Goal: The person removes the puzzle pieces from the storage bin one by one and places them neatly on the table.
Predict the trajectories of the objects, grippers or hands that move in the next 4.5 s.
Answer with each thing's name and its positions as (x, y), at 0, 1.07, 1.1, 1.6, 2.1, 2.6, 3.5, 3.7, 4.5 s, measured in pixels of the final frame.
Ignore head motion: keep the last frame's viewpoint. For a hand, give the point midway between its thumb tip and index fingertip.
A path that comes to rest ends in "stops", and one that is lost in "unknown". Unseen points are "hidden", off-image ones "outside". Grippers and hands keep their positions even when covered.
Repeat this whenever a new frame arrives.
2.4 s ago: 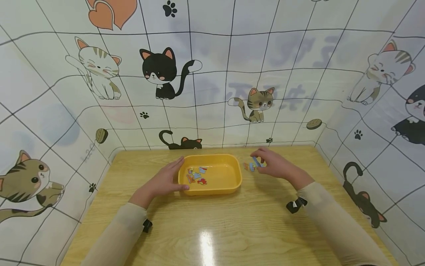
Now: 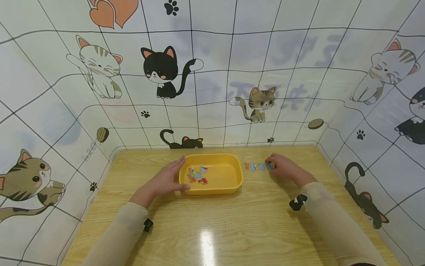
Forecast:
right hand: (271, 167) (269, 167) (269, 167) (268, 163) (258, 159) (241, 160) (213, 169) (209, 170) (206, 172)

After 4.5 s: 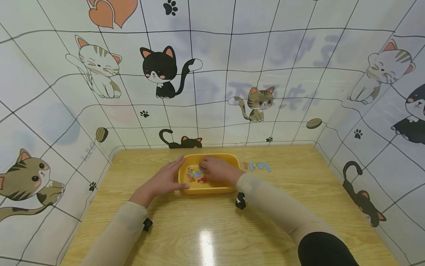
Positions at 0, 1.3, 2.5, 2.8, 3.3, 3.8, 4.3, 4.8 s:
light blue puzzle piece with dark red edge: (202, 169) (204, 169) (221, 163) (226, 161) (236, 159) (247, 158) (256, 158) (267, 159)
right hand: (205, 172) (206, 172) (223, 166) (228, 164) (237, 161) (248, 161) (258, 159) (268, 160)

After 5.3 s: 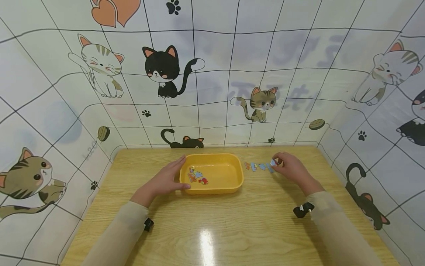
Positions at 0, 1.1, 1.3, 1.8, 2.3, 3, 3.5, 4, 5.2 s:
right hand: (275, 163) (276, 164) (276, 164) (276, 165) (273, 161) (247, 160) (224, 169) (211, 176) (204, 184)

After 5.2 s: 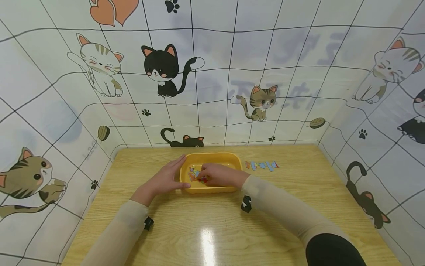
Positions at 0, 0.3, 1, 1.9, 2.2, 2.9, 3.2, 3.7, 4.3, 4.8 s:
red puzzle piece: (204, 180) (204, 179) (206, 178) (211, 172) (216, 169) (232, 161) (239, 160) (253, 159) (271, 158) (282, 160)
right hand: (204, 183) (204, 183) (205, 183) (210, 175) (215, 171) (232, 163) (238, 162) (252, 160) (270, 159) (280, 161)

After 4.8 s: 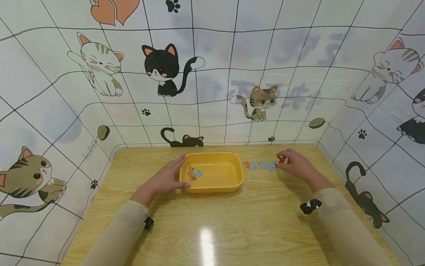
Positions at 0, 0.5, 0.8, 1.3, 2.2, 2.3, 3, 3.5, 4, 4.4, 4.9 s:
right hand: (280, 160) (284, 164) (284, 165) (284, 166) (276, 162) (271, 161) (233, 159) (212, 166) (201, 170) (198, 170) (196, 172)

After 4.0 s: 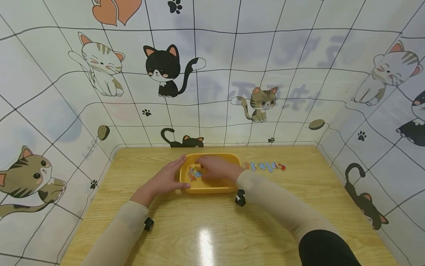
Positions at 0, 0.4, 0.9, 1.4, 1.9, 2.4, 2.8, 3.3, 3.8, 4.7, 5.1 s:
blue and yellow figure puzzle piece: (197, 173) (197, 173) (195, 172) (196, 172) (196, 173) (197, 174) (200, 173) (207, 171) (214, 170) (228, 168) (238, 166)
right hand: (201, 170) (198, 171) (196, 173) (196, 173) (198, 174) (199, 174) (202, 174) (206, 171) (214, 170) (228, 166) (239, 165)

